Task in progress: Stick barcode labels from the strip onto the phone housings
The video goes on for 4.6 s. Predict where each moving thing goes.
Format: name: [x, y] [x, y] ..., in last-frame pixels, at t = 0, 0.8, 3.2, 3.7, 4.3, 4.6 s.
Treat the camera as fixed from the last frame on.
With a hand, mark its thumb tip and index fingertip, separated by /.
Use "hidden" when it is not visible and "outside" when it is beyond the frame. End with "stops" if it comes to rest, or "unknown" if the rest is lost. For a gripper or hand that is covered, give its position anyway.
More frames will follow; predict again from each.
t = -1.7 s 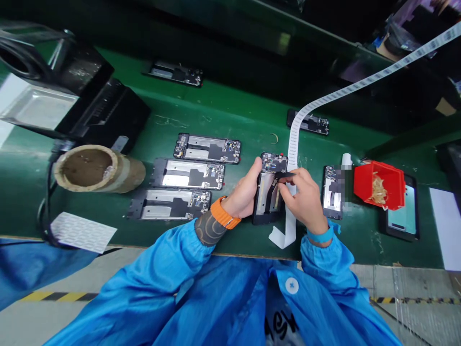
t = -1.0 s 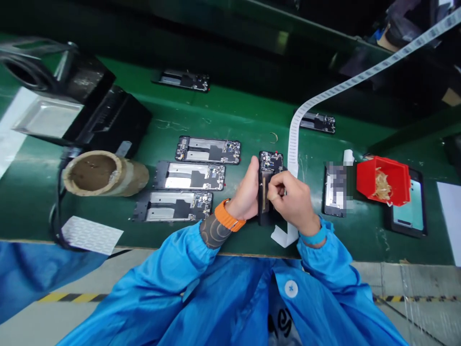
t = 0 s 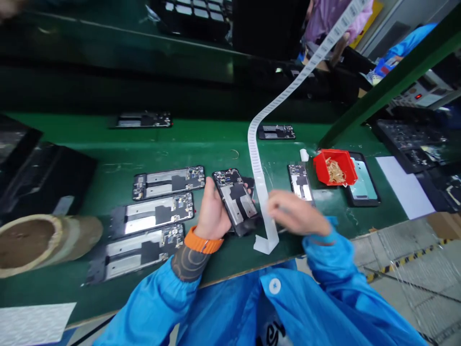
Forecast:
black phone housing: [236, 201] [234, 188] [135, 48] stops
black phone housing: [277, 132] [277, 132] [296, 119] [235, 185] [236, 196] [230, 192]
left hand: [209, 178]/[239, 172] [200, 173]/[224, 160] [299, 111]/[294, 108] [239, 198]/[231, 176] [238, 207]/[235, 180] [213, 177]/[240, 177]
right hand: [276, 199]/[277, 205] [353, 154]/[347, 161] [294, 161]/[290, 162] [243, 185]/[244, 162] [240, 184]/[244, 174] [245, 187]/[246, 174]

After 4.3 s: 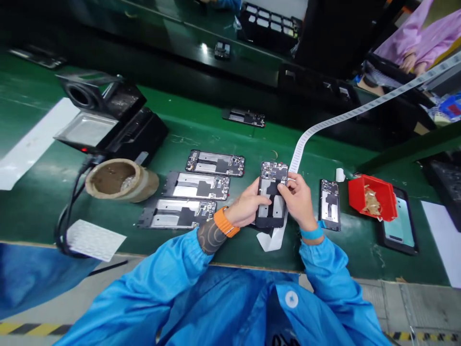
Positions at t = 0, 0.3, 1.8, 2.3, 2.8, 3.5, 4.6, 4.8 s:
black phone housing: [272, 194] [269, 189] [276, 191] [269, 191] [268, 193] [260, 188] [241, 192] [242, 191]
long white barcode label strip: [302, 144] [302, 144] [302, 144] [302, 144] [302, 144] [302, 144] [290, 146] [289, 147]
left hand: [274, 204]/[275, 179] [263, 170]/[281, 177] [270, 178]/[282, 181] [264, 176]/[278, 183] [258, 171]/[278, 174] [255, 169]/[270, 167] [251, 176]/[268, 176] [252, 175]/[268, 177]

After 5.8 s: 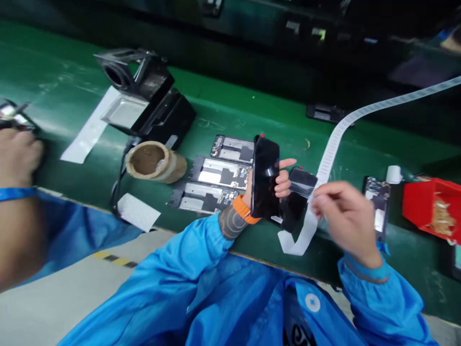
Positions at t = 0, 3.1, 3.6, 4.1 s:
black phone housing: [328, 113] hidden [305, 168] hidden
long white barcode label strip: [336, 137] [336, 137] [336, 137] [350, 146]
right hand: [315, 193]/[312, 193] [346, 184]/[342, 184] [334, 186]/[329, 176] [332, 186]/[326, 181]

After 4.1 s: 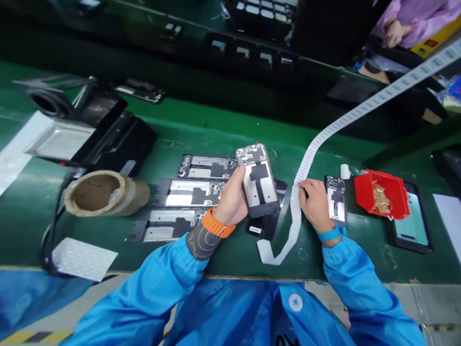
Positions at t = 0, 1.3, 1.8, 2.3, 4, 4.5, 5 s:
black phone housing: hidden hidden [242, 190] [253, 175] hidden hidden hidden
black phone housing: [336, 200] [336, 200] [336, 200] [336, 200] [330, 197] [279, 195] [250, 184]
right hand: [301, 188]/[296, 185] [244, 225]/[249, 225] [241, 225]/[244, 224] [270, 199]/[270, 201] [320, 208]/[342, 191] [282, 221]/[299, 184] [271, 209]/[263, 205]

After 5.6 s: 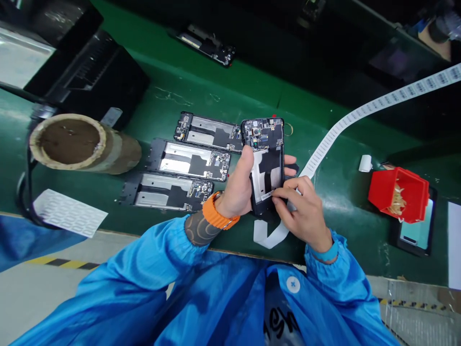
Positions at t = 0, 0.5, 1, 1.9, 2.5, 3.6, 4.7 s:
left hand: [242, 139]/[286, 147] [242, 137]/[287, 147] [245, 137]/[288, 152] [239, 139]/[288, 148] [248, 145]/[292, 164] [256, 186]/[290, 172] [251, 189]/[294, 176]

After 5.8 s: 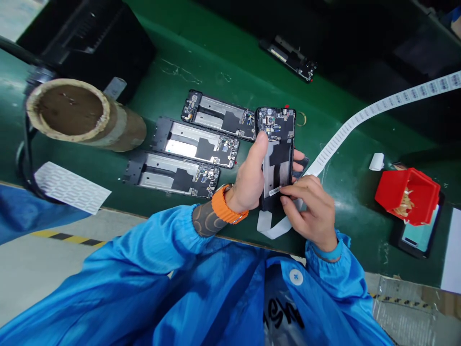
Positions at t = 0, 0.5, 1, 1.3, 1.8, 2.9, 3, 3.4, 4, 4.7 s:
black phone housing: [276, 157] [282, 155] [289, 155] [292, 159] [283, 157] [280, 157] [280, 156] [276, 154] [280, 158] [283, 162]
left hand: [259, 126]/[302, 155] [271, 133]/[302, 159] [277, 147]/[302, 161] [286, 151]/[305, 165] [251, 132]/[307, 155] [256, 162]/[303, 160] [256, 161]/[303, 161] [254, 159]/[302, 157] [257, 165]/[302, 161] [252, 178]/[304, 167]
right hand: [286, 198]/[277, 195] [276, 228]/[275, 232] [267, 228]/[274, 234] [264, 228]/[273, 233] [292, 217]/[293, 227] [272, 230]/[275, 235] [271, 230]/[273, 235] [269, 233]/[269, 236] [268, 231]/[272, 233] [277, 229]/[281, 231]

